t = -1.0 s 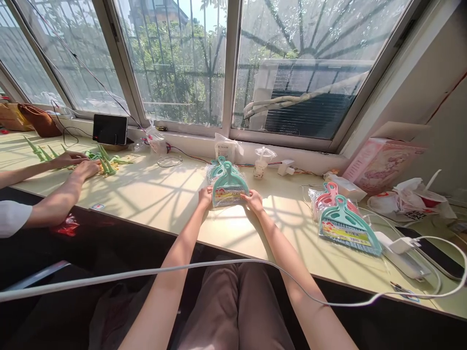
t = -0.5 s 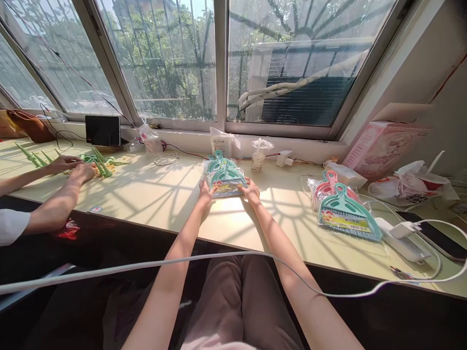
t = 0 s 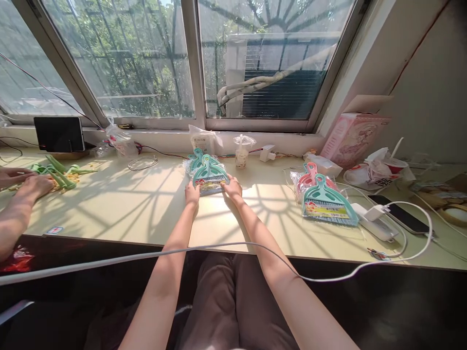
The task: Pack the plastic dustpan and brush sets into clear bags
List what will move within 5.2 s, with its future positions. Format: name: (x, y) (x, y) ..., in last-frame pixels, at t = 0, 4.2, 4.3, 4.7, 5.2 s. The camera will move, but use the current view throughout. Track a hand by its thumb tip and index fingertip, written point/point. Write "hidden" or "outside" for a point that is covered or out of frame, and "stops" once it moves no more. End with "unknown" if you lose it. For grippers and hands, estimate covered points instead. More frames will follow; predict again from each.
bagged green dustpan and brush set: (209, 174) (219, 186) stops
green dustpan: (325, 199) (230, 178) (231, 182) (248, 166) (233, 174)
green hand brush: (325, 203) (233, 182) (235, 185) (249, 170) (235, 179)
clear plastic bag: (326, 205) (209, 171) (208, 166) (174, 188) (174, 188)
left hand: (199, 184)/(195, 178) (195, 177)/(201, 170) (183, 181)/(187, 172) (180, 174)/(194, 169) (226, 174)/(223, 171)
right hand: (222, 183)/(225, 175) (240, 185)/(251, 188) (242, 187)/(250, 188) (252, 175)/(257, 182) (243, 182)/(247, 190)

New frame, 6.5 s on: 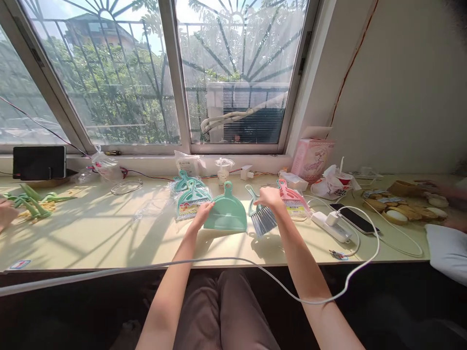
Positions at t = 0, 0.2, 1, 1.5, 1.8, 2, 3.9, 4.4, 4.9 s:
green dustpan: (226, 213) (229, 220) (221, 210) (219, 205) (221, 207) (219, 207) (215, 202) (218, 199) (215, 196)
green hand brush: (260, 216) (258, 222) (257, 219) (219, 207) (221, 209) (220, 210) (215, 205) (218, 202) (216, 199)
yellow printed label card: (263, 207) (263, 207) (263, 207) (263, 207) (263, 207) (263, 207) (227, 200) (221, 208) (219, 205)
left hand: (216, 201)/(211, 209) (221, 206)/(218, 212) (212, 198)/(210, 201) (214, 198)/(214, 197) (215, 200)/(214, 200) (213, 200)/(214, 201) unknown
right hand: (255, 206)/(260, 203) (254, 211)/(257, 208) (254, 204)/(256, 204) (223, 195)/(224, 191) (222, 197)/(220, 196) unknown

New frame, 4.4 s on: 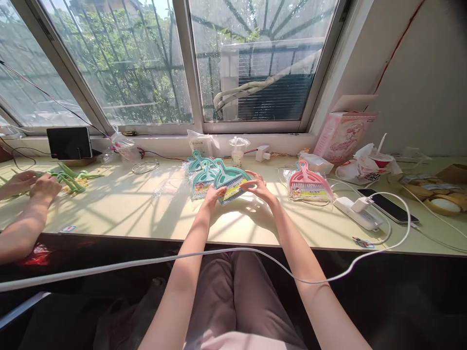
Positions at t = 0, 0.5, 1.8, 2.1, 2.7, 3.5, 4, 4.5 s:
green dustpan: (231, 180) (229, 177) (250, 169) (236, 178) (230, 181) (232, 180) (235, 176) (237, 173)
green hand brush: (232, 183) (230, 180) (250, 172) (237, 180) (232, 182) (234, 182) (237, 178) (239, 176)
yellow printed label card: (234, 189) (233, 186) (255, 177) (243, 183) (240, 187) (241, 185) (242, 181) (245, 179)
clear plastic bag: (171, 184) (171, 184) (182, 183) (194, 177) (202, 168) (204, 168) (218, 169) (229, 168)
right hand: (242, 189)/(240, 185) (233, 187)/(235, 185) (256, 182)/(258, 180) (245, 187)/(246, 184) (242, 188)/(242, 184) (241, 188)/(243, 183) (239, 184)/(243, 181) (240, 183)/(242, 180)

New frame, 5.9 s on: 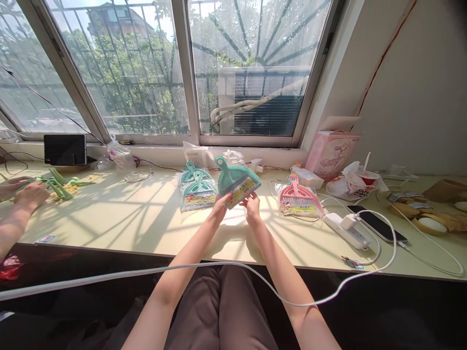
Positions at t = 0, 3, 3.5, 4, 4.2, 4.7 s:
green dustpan: (236, 181) (237, 193) (234, 192) (235, 194) (235, 194) (240, 188)
green hand brush: (238, 185) (238, 194) (236, 194) (237, 196) (236, 196) (240, 191)
yellow printed label card: (242, 190) (240, 194) (238, 196) (238, 199) (236, 199) (240, 194)
clear plastic bag: (236, 179) (236, 193) (235, 193) (236, 195) (235, 195) (240, 189)
left hand: (234, 190)/(233, 187) (229, 199)/(230, 196) (229, 205)/(227, 196) (229, 210)/(228, 198) (229, 209)/(227, 192) (241, 210)/(231, 185)
right hand: (246, 188)/(245, 189) (261, 185)/(266, 174) (259, 182)/(258, 175) (249, 188)/(251, 191) (248, 189)/(250, 190) (253, 191)/(256, 192)

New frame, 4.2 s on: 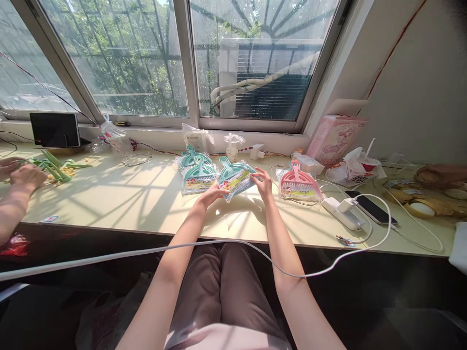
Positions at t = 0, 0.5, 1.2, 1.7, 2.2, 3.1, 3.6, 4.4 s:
green dustpan: (236, 178) (242, 172) (224, 176) (215, 173) (190, 177) (203, 172) stops
green hand brush: (237, 180) (242, 175) (225, 179) (215, 176) (193, 180) (203, 176) (202, 174) (200, 178)
yellow printed label card: (237, 183) (242, 178) (224, 185) (212, 180) (189, 187) (204, 181) (202, 181) (202, 184)
clear plastic bag: (236, 179) (242, 173) (224, 177) (215, 174) (191, 178) (203, 173) (202, 173) (200, 176)
left hand: (230, 193)/(227, 177) (242, 194)/(232, 170) (212, 186)/(209, 177) (194, 198)/(190, 187) (188, 190)/(187, 189) (192, 187)/(186, 177) (195, 187)/(188, 179) (240, 198)/(249, 191)
right hand: (249, 174)/(251, 175) (254, 176)/(257, 177) (236, 183)/(239, 182) (234, 183)/(235, 181) (219, 186)/(218, 183) (218, 182)/(221, 173) (215, 185)/(207, 176) (312, 187)/(315, 187)

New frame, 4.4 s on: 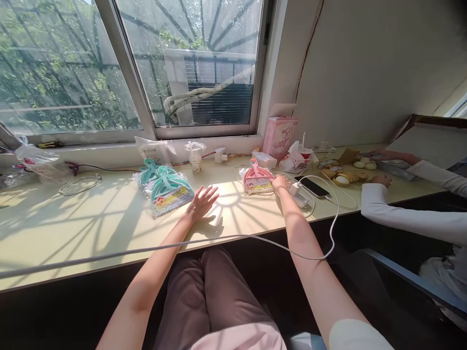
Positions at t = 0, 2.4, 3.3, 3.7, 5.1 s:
pink dustpan: (258, 178) (190, 177) (183, 178) (184, 177) (169, 178)
pink hand brush: (258, 181) (193, 180) (186, 182) (185, 181) (219, 183)
yellow printed label card: (259, 189) (199, 186) (201, 186) (225, 183) hidden
clear plastic bag: (258, 181) (122, 177) (118, 215) stops
left hand: (210, 204)/(218, 195) (118, 197)/(111, 193) (172, 182)/(169, 176) (172, 184)/(167, 178) (152, 187)/(152, 181)
right hand: (271, 181)/(273, 180) (202, 183)/(205, 184) (204, 182)/(206, 185) (226, 177)/(231, 175) (217, 176)/(221, 174)

